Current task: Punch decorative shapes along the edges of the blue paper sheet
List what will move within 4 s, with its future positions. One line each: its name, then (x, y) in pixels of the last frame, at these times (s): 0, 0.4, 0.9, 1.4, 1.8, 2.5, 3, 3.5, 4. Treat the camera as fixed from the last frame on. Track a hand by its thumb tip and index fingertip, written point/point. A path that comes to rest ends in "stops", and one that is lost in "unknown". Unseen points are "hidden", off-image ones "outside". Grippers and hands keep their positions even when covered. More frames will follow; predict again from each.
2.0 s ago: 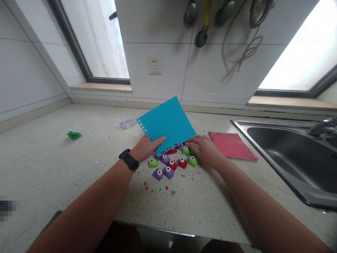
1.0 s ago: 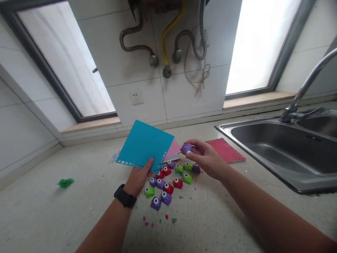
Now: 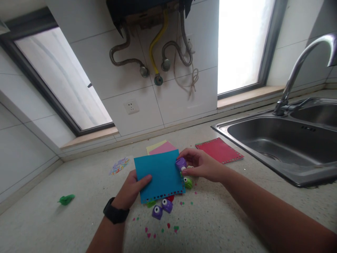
blue paper sheet: (159, 175) (158, 168) (145, 175) (150, 178) (150, 180) (159, 182) (163, 184) (162, 181) (162, 180)
purple craft punch: (181, 164) (189, 151) (191, 160) (191, 164) (187, 163) (185, 166) (184, 167) (182, 170) (181, 171)
left hand: (149, 174)/(154, 169) (148, 172)/(150, 170) (144, 178)/(148, 169) (145, 179)/(151, 172) (147, 181)/(153, 172) (149, 180)/(149, 177) (156, 175)/(156, 177) (156, 174)/(156, 174) (156, 174)/(156, 173)
right hand: (183, 175)/(179, 160) (188, 163)/(187, 148) (192, 172)/(190, 154) (192, 177)/(189, 158) (189, 175)/(184, 156) (184, 171)/(182, 164) (182, 166)/(184, 170) (180, 169)/(183, 173) (180, 170)/(185, 175)

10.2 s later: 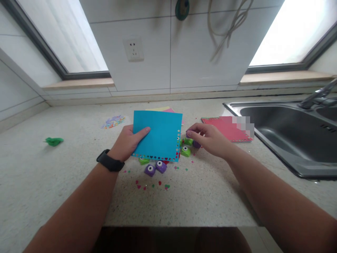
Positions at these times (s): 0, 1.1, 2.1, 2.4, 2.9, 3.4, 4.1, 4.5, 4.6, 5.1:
blue paper sheet: (157, 136) (155, 134) (155, 135) (155, 134) (150, 130) (149, 128) (147, 125) (145, 124) stops
purple craft punch: (189, 134) hidden hidden hidden hidden hidden hidden hidden (197, 142) (197, 142)
purple craft punch: (196, 144) (191, 146) (188, 158) (187, 156) (189, 153) stops
green craft punch: (185, 151) (185, 151) (180, 161) (184, 152) stops
left hand: (150, 129)/(150, 128) (147, 127)/(148, 126) (147, 127)/(149, 127) (146, 127)/(148, 125) (143, 124)/(145, 123) (142, 122)/(143, 122) (140, 120)/(141, 119) (137, 119)/(138, 117) stops
right hand: (186, 131)/(188, 136) (188, 147)/(197, 148) (184, 155)/(189, 160) (184, 152)/(186, 154) (189, 135)/(187, 135) (180, 153)/(173, 141) (174, 161)/(168, 148) (169, 154)/(161, 146) (168, 158)/(156, 150) (163, 165)/(154, 155)

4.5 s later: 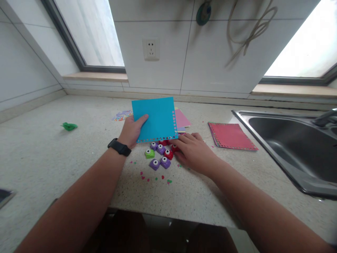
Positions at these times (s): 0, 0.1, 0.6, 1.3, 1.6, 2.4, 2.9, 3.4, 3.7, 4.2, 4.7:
blue paper sheet: (155, 120) (155, 120) (155, 120) (156, 120) (155, 120) (158, 131) (166, 135) (164, 136) (164, 137) (168, 143) (168, 143)
purple craft punch: (161, 149) (161, 149) (161, 149) (172, 149) (209, 121) (251, 118) (251, 118) (236, 121) (220, 127) (211, 134) (203, 136)
left hand: (149, 115)/(150, 114) (149, 115)/(149, 113) (149, 115)/(149, 113) (150, 115)/(149, 113) (151, 117)/(148, 114) (156, 134)/(161, 126) (161, 137)/(167, 128) (158, 138)/(168, 131) (160, 139)/(170, 135) (162, 136)/(158, 137) (165, 133)/(163, 130)
right hand: (175, 152)/(167, 143) (173, 155)/(163, 146) (168, 161)/(160, 151) (174, 152)/(170, 145) (204, 125)/(204, 119) (221, 138)/(249, 113) (220, 140)/(247, 111) (214, 138)/(227, 110) (208, 141)/(207, 121) (204, 134)/(201, 137) (197, 133)/(198, 141)

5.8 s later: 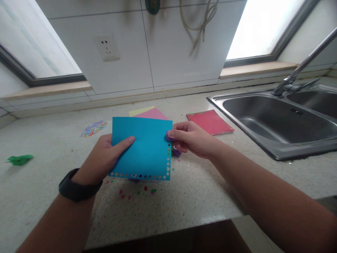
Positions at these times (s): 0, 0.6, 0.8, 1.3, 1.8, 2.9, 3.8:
blue paper sheet: (142, 148) (141, 148) (141, 148) (141, 147) (141, 147) (141, 145) (131, 134)
purple craft punch: (170, 136) (169, 137) (169, 136) (169, 137) (169, 137) (174, 131) hidden
left hand: (133, 139)/(135, 136) (133, 138)/(135, 136) (133, 138)/(135, 136) (132, 137)/(134, 135) (133, 137)/(135, 135) (131, 137)/(133, 134) (117, 126)/(122, 126)
right hand: (166, 134)/(173, 140) (165, 134)/(174, 141) (166, 134)/(174, 140) (166, 134)/(173, 141) (165, 134)/(174, 141) (171, 126)/(176, 133) (152, 152)/(152, 149)

